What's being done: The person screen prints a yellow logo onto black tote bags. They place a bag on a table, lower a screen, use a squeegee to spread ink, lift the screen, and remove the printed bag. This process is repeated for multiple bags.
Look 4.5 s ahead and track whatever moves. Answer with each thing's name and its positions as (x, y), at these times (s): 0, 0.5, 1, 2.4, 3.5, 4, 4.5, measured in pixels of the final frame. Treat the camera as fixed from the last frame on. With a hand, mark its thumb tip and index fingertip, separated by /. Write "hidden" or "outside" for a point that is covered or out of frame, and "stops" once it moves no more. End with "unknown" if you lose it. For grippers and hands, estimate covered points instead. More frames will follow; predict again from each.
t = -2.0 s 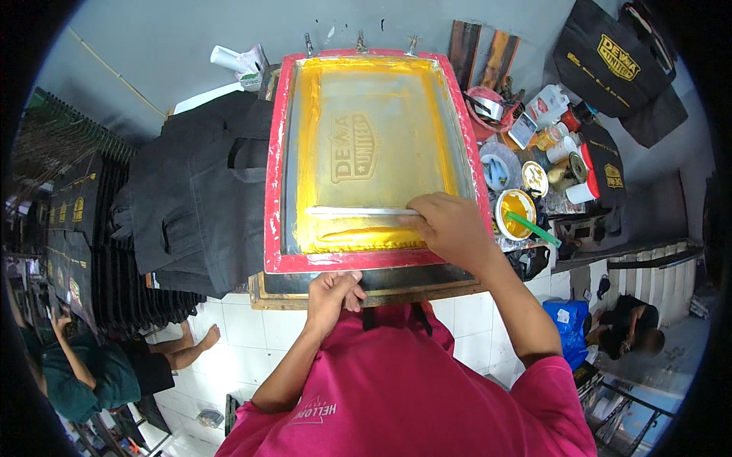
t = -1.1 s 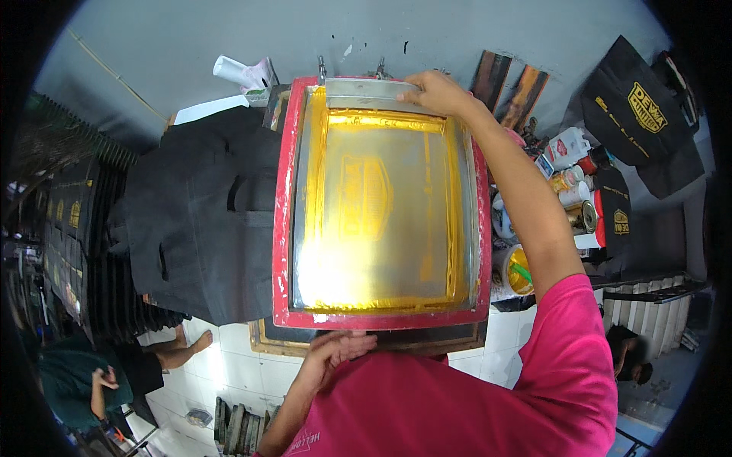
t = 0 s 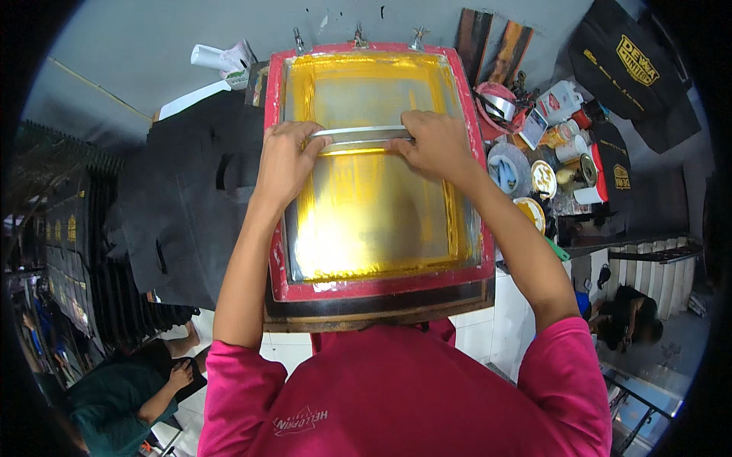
red-framed printing screen: (375, 177) (375, 177) (383, 182) outside hidden hidden outside
metal squeegee: (360, 136) (375, 267) (381, 276) hidden hidden hidden hidden
black tote bag: hidden hidden hidden hidden (366, 188) (374, 177) (379, 175)
left hand: (326, 139)/(318, 133) (334, 283)/(331, 272) (320, 302)/(248, 303) (178, 191)/(157, 172) (454, 149)/(410, 88) (461, 140)/(412, 81) (471, 113)/(416, 63)
right hand: (387, 147)/(412, 133) (409, 270)/(423, 259) (447, 271)/(446, 259) unknown

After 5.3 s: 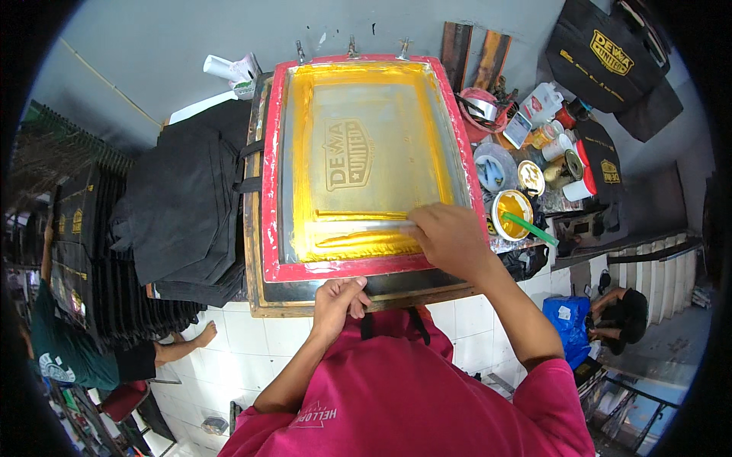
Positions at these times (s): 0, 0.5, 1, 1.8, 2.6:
metal squeegee: (375, 225) (360, 146) (353, 60) (351, 123) (366, 250)
left hand: (363, 278)/(365, 298) (365, 286)/(364, 303) (346, 274)/(356, 271) (326, 124)/(318, 121) (323, 282)/(288, 244)
right hand: (408, 232)/(415, 222) (387, 146)/(397, 136) (372, 62)/(378, 50) (374, 130)/(392, 120) (402, 257)/(404, 245)

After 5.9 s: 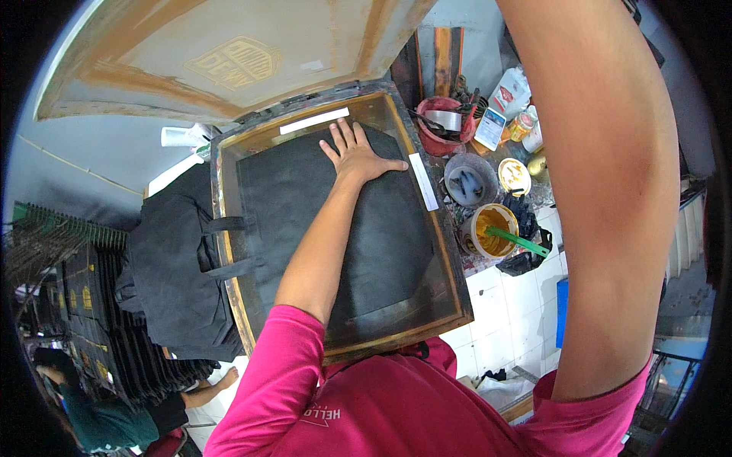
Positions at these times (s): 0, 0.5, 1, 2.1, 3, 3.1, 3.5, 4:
red-framed printing screen: hidden hidden (245, 73) (336, 209) (329, 213) stops
metal squeegee: hidden hidden hidden (326, 256) (287, 126) (294, 132) (306, 189) (339, 304)
left hand: (405, 170)/(352, 123) (414, 162)/(359, 117) (350, 112)/(331, 93) (332, 337)/(338, 345) (257, 143)/(251, 127) (267, 147)/(261, 131) (276, 200)/(271, 196) (308, 327)/(301, 313)

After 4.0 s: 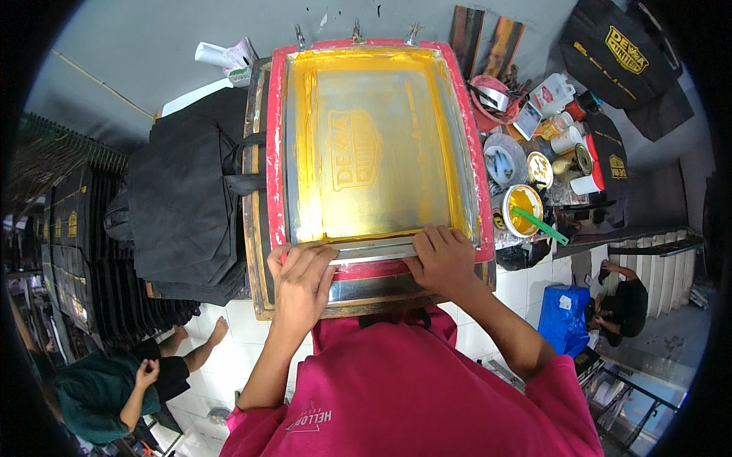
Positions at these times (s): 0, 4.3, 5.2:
metal squeegee: (374, 249) hidden (372, 230)
left hand: (335, 270)/(333, 253) (448, 77)/(418, 55) (363, 282)/(365, 300)

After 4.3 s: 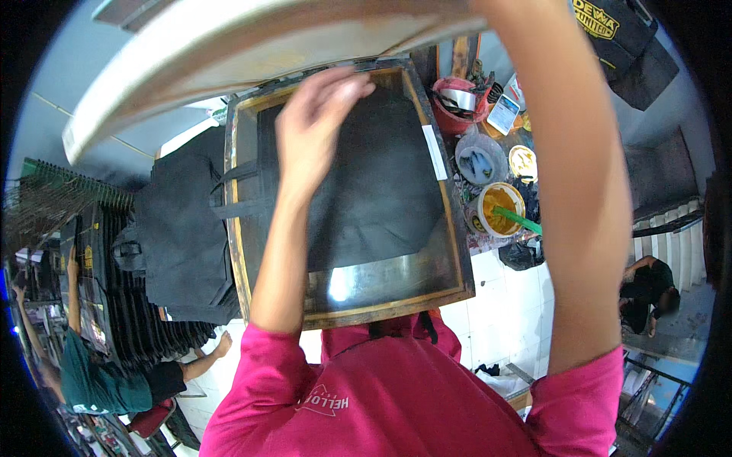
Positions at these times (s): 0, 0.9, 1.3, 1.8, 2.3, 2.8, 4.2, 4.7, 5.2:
red-framed printing screen: hidden (338, 181) (341, 183) (334, 183) (334, 183) (334, 183) (280, 26) (294, 20) (309, 14)
metal squeegee: hidden (329, 254) (301, 96) (301, 94) (302, 153) (332, 267) hidden hidden hidden
black tote bag: (349, 183) hidden hidden hidden hidden hidden (278, 204) (171, 274) (113, 354)
left hand: (348, 100)/(332, 83) (334, 302)/(340, 319) (327, 311)/(340, 311) (279, 153)/(278, 141) (278, 161)/(276, 157) (298, 283)/(298, 272) (215, 231)/(213, 227) (172, 267)/(154, 260) (208, 252)/(214, 248)

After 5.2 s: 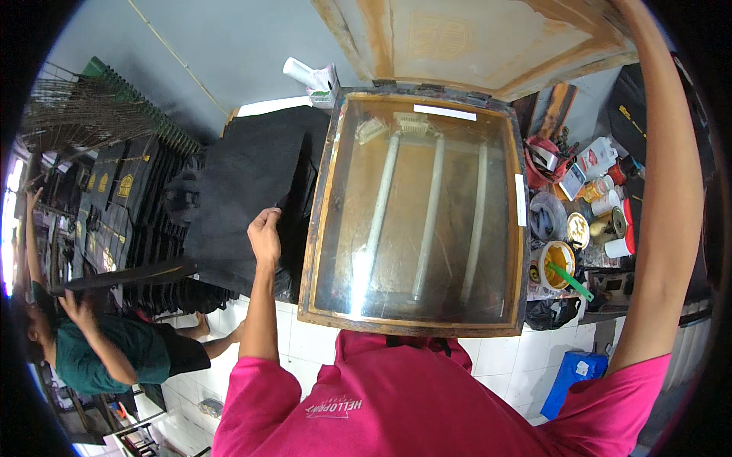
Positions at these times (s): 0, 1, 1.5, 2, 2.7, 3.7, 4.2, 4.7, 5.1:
red-framed printing screen: (469, 40) hidden hidden hidden (434, 196) stops
metal squeegee: hidden hidden hidden hidden (428, 246) (431, 97) (428, 112) (430, 182) (423, 277)
black tote bag: (252, 197) (426, 210) (432, 206) (439, 202) hidden hidden hidden hidden hidden
left hand: (284, 215)/(290, 213) (501, 186)/(465, 130) (509, 183)/(472, 126) (517, 165)/(480, 113) (403, 302)/(404, 314) (392, 300)/(405, 296) (404, 107)/(398, 99) (406, 181)/(398, 175) (394, 287)/(389, 271)

